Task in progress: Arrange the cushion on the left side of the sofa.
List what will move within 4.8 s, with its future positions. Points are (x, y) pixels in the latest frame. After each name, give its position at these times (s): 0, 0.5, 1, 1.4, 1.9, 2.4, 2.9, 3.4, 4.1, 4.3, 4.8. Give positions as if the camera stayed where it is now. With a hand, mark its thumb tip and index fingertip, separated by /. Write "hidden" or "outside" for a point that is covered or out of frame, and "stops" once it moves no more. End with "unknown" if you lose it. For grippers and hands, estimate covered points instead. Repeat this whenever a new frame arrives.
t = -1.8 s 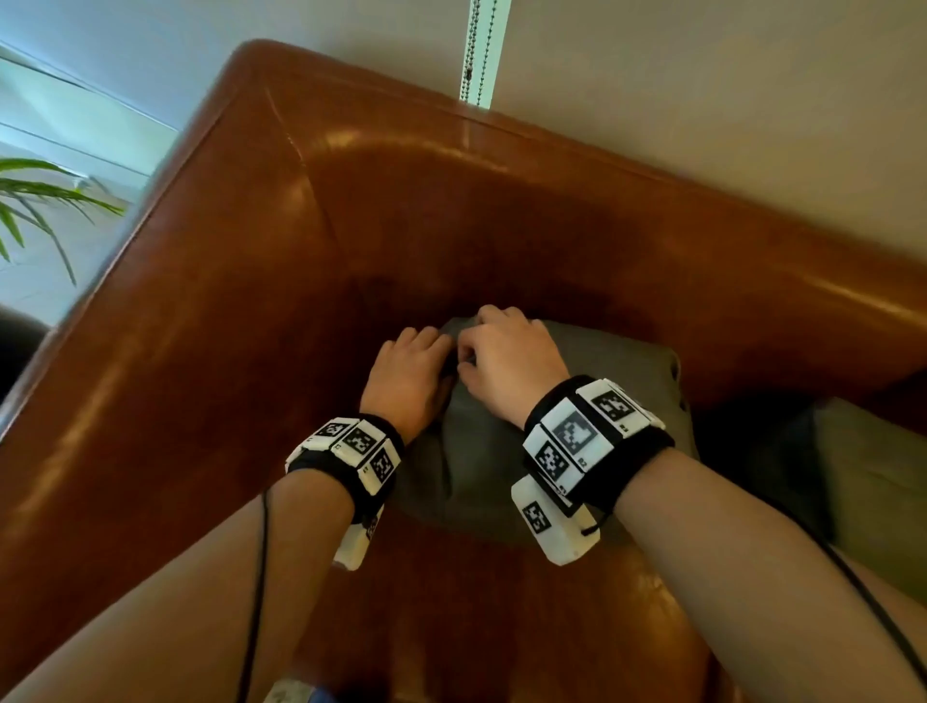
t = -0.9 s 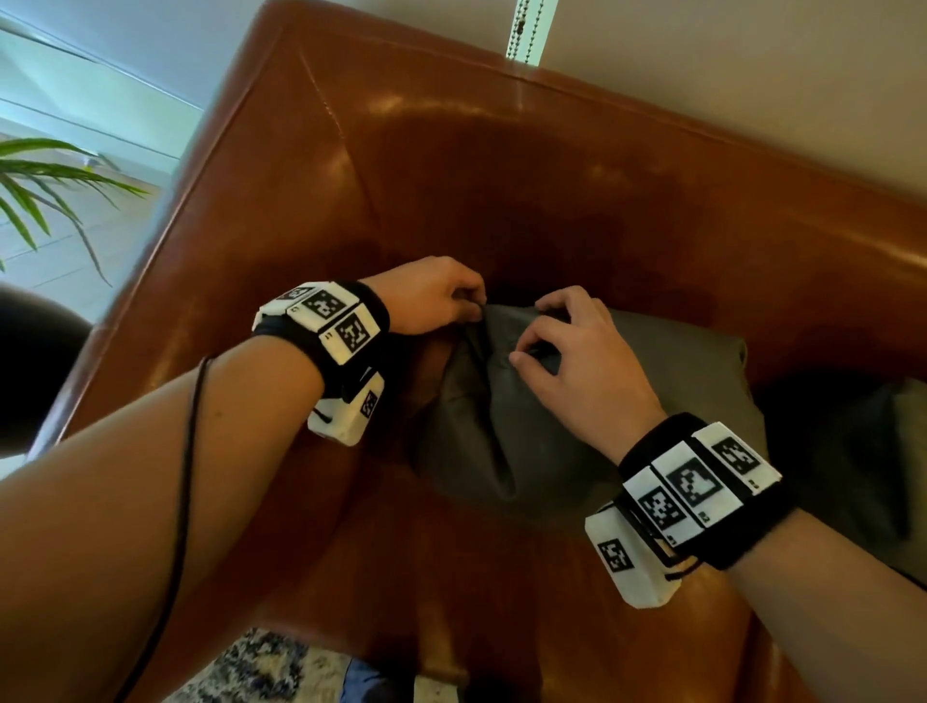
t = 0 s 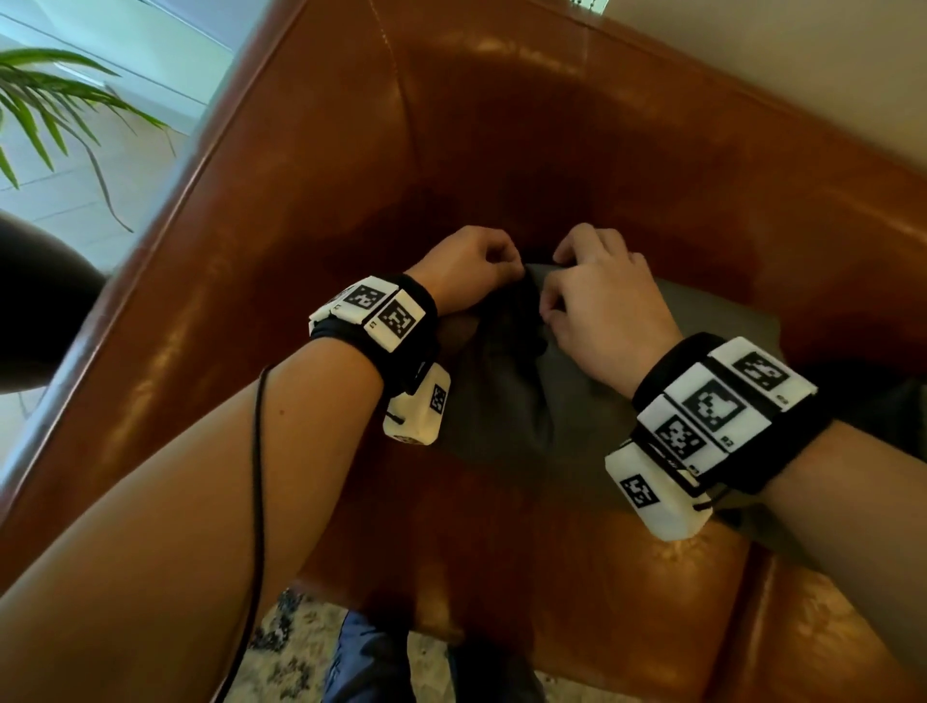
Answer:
olive green fabric cushion: (608, 388) (614, 401) (613, 404) (612, 404) (614, 401) (604, 404) (610, 405) (609, 414) (609, 418) (608, 416) (602, 404)
left hand: (521, 264)/(524, 269) (527, 327)/(526, 297) (528, 346)/(537, 322) (561, 354)/(556, 328) (500, 336)/(499, 339) (488, 334)/(497, 330) (545, 319)/(528, 321) (507, 308)/(500, 314) (502, 311)/(497, 325) (503, 309)/(499, 324) (523, 267)/(508, 311)
right hand: (545, 309)/(544, 307) (557, 281)/(555, 278) (556, 283)/(555, 284) (555, 284)/(552, 286) (581, 283)/(580, 281) (543, 345)/(532, 336) (559, 386)/(552, 383) (527, 370)/(526, 360) (493, 370)/(508, 370) (493, 365)/(507, 366) (533, 313)/(544, 313)

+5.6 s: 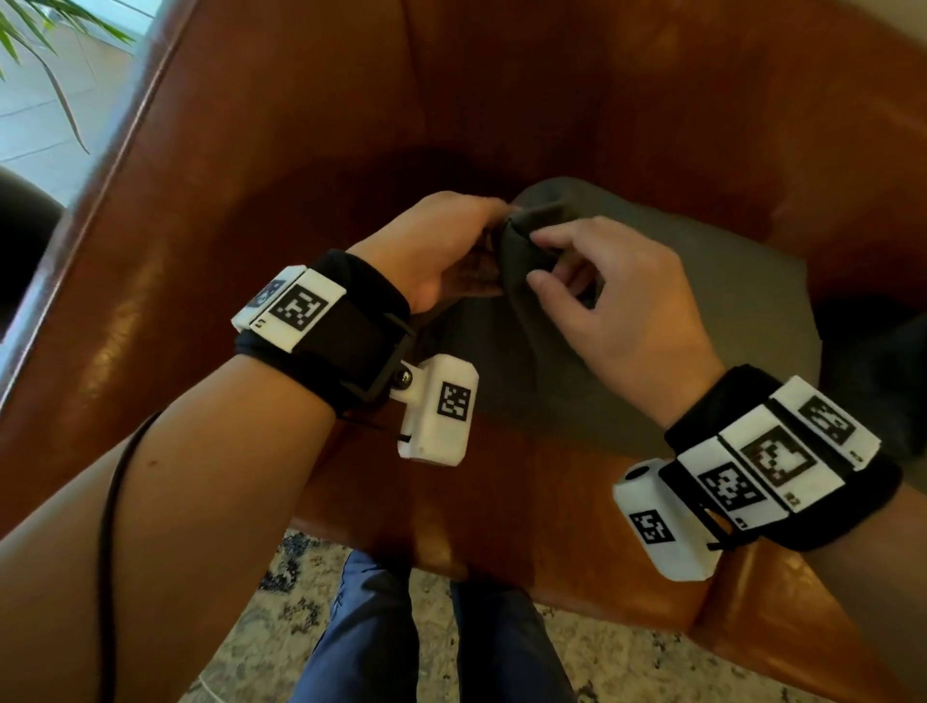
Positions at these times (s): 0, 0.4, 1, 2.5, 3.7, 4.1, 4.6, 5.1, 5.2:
olive green fabric cushion: (630, 326) (626, 339) (623, 346) (643, 341) (657, 351) (690, 374) (675, 387) (651, 378) (650, 376)
left hand: (513, 210)/(528, 230) (515, 227)/(514, 231) (500, 229)/(512, 238) (490, 214)/(472, 218) (797, 390)/(795, 352) (859, 359)/(861, 352) (837, 325)/(820, 322) (825, 311)/(799, 300) (825, 309)/(801, 303)
right hand: (533, 269)/(528, 237) (548, 228)/(526, 221) (506, 263)/(519, 247) (689, 335)/(709, 280) (780, 354)/(770, 354) (813, 347)/(819, 363) (850, 341)/(855, 356) (801, 333)/(818, 363) (799, 333)/(824, 360)

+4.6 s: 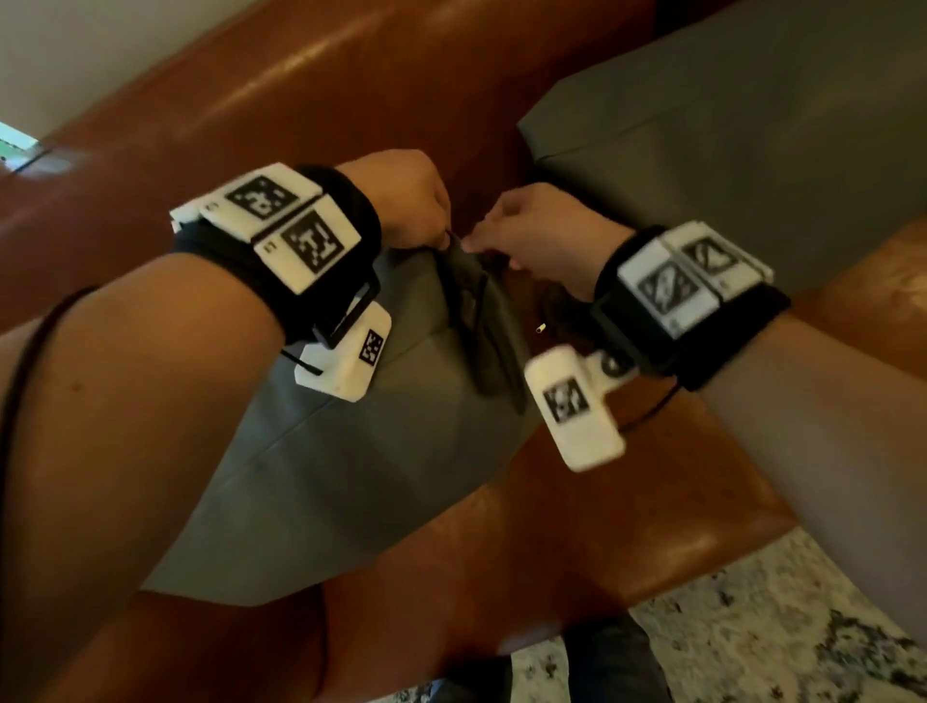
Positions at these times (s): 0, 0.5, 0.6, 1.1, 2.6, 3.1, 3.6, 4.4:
olive green fabric cushion: (340, 435) (337, 435) (333, 435) (339, 430) (329, 422) (337, 410) (334, 403) (350, 409)
left hand: (452, 232)/(448, 238) (439, 228)/(437, 227) (436, 228)/(438, 229) (462, 222)/(464, 237) (439, 249)/(440, 256) (444, 223)/(456, 206) (441, 207)/(460, 205) (475, 209)/(483, 223)
right hand: (460, 240)/(479, 246) (443, 262)/(479, 271) (445, 262)/(479, 265) (470, 254)/(484, 271) (459, 276)/(460, 232) (470, 210)/(485, 228) (441, 172)/(471, 194) (483, 221)/(504, 203)

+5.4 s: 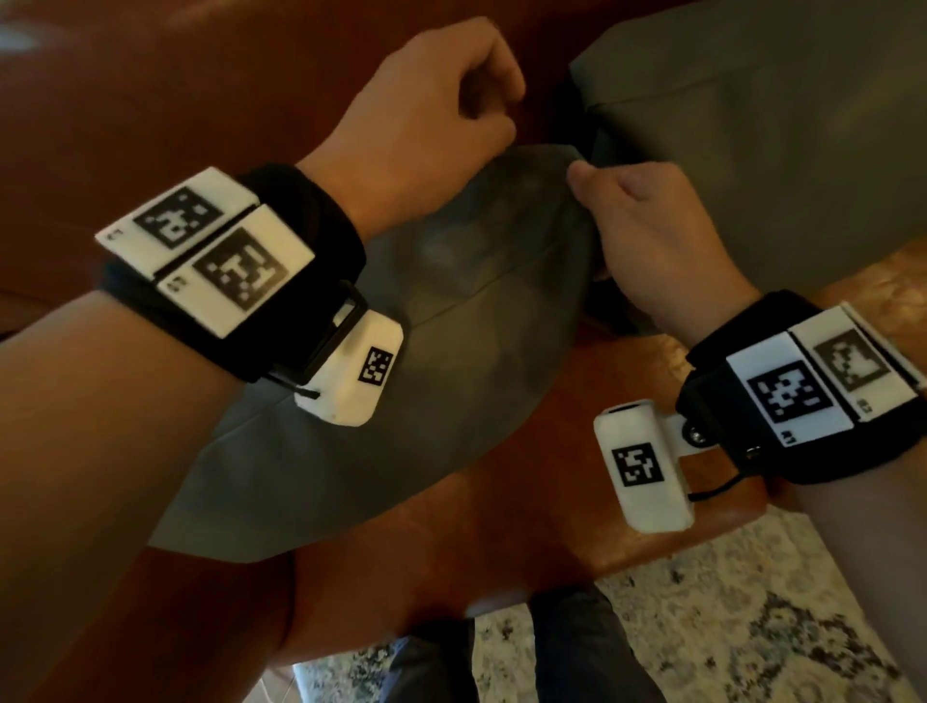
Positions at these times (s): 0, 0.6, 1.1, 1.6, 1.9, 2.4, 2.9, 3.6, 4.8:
olive green fabric cushion: (377, 355) (343, 375) (270, 418) (78, 524) (196, 407) (261, 363) (244, 384) (291, 352) (273, 384)
left hand: (512, 113)/(517, 93) (427, 310)/(389, 243) (528, 407)/(436, 280) outside outside (8, 352)/(21, 318) (253, 276)/(229, 338) (16, 396)/(43, 377) (228, 395)/(199, 365)
right hand: (566, 152)/(575, 234) (579, 198)/(560, 215) (488, 247)/(469, 292) (524, 426)/(543, 407) (492, 397)/(479, 407) (393, 323)/(421, 263) (252, 457)/(300, 343) (526, 194)/(500, 214) (165, 394)/(179, 362)

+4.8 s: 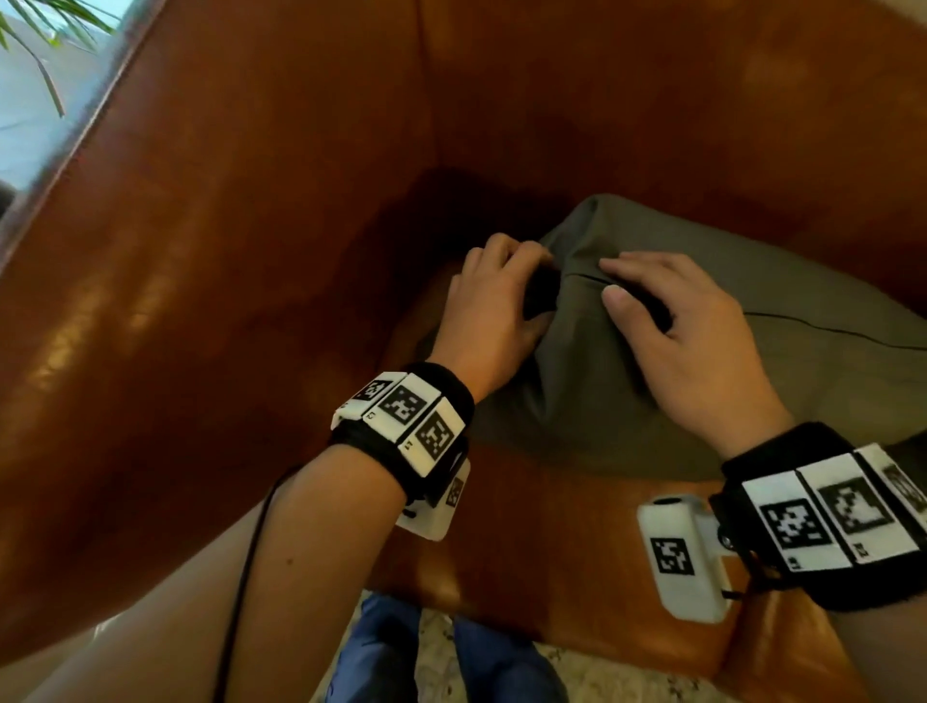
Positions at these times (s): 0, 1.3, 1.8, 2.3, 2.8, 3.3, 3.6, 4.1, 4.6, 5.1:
olive green fabric cushion: (681, 348) (735, 351) (722, 367) (698, 367) (704, 353) (718, 352) (737, 346) (765, 322) (766, 322) (779, 323)
left hand: (565, 309)/(555, 265) (627, 298)/(622, 273) (570, 238)/(578, 241) (575, 241)/(586, 251) (580, 282)/(555, 300) (554, 280)/(556, 300) (570, 266)/(571, 291) (640, 227)/(611, 257) (652, 213)/(601, 260) (620, 246)/(587, 276)
right hand: (611, 286)/(597, 261) (699, 260)/(680, 290) (641, 292)/(626, 240) (622, 258)/(602, 267) (617, 236)/(601, 241) (592, 264)/(612, 265) (587, 286)/(597, 295) (663, 237)/(661, 231) (649, 252)/(648, 242) (591, 286)/(603, 251)

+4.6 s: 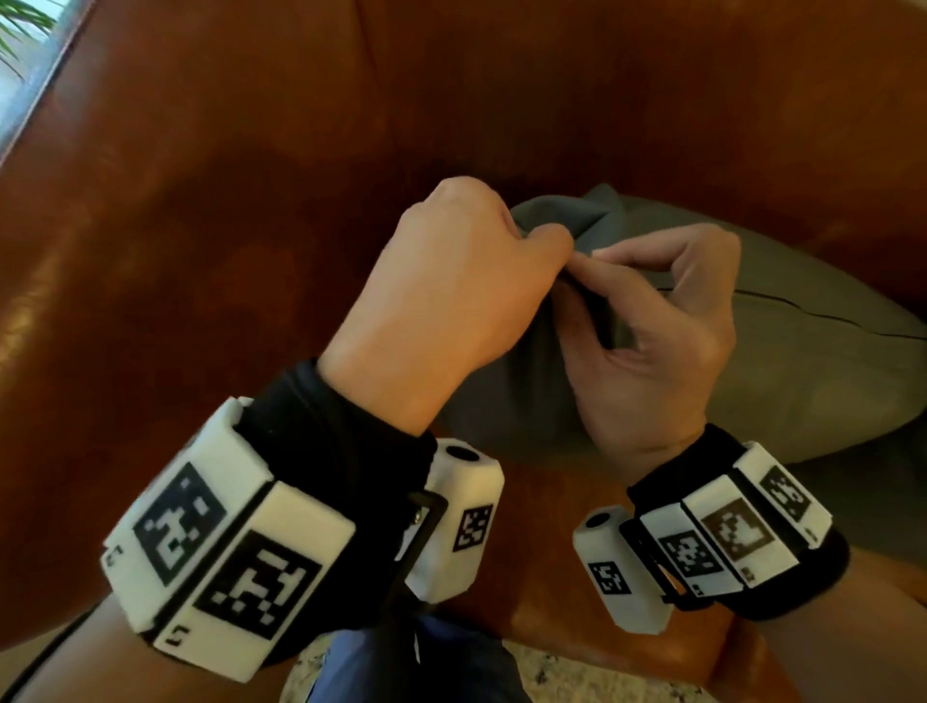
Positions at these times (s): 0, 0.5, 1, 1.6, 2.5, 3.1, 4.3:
olive green fabric cushion: (688, 333) (694, 336) (674, 352) (642, 353) (637, 346) (637, 345) (660, 344)
left hand: (567, 220)/(524, 268) (527, 257)/(492, 288) (472, 280)/(477, 282) (450, 284)/(462, 277) (467, 254)/(492, 241) (521, 208)/(499, 247) (492, 179)/(496, 227)
right hand: (567, 261)/(569, 249) (509, 297)/(527, 259) (503, 251)/(489, 248) (463, 266)/(462, 253) (486, 215)/(488, 210) (496, 153)/(481, 157) (776, 335)/(803, 289)

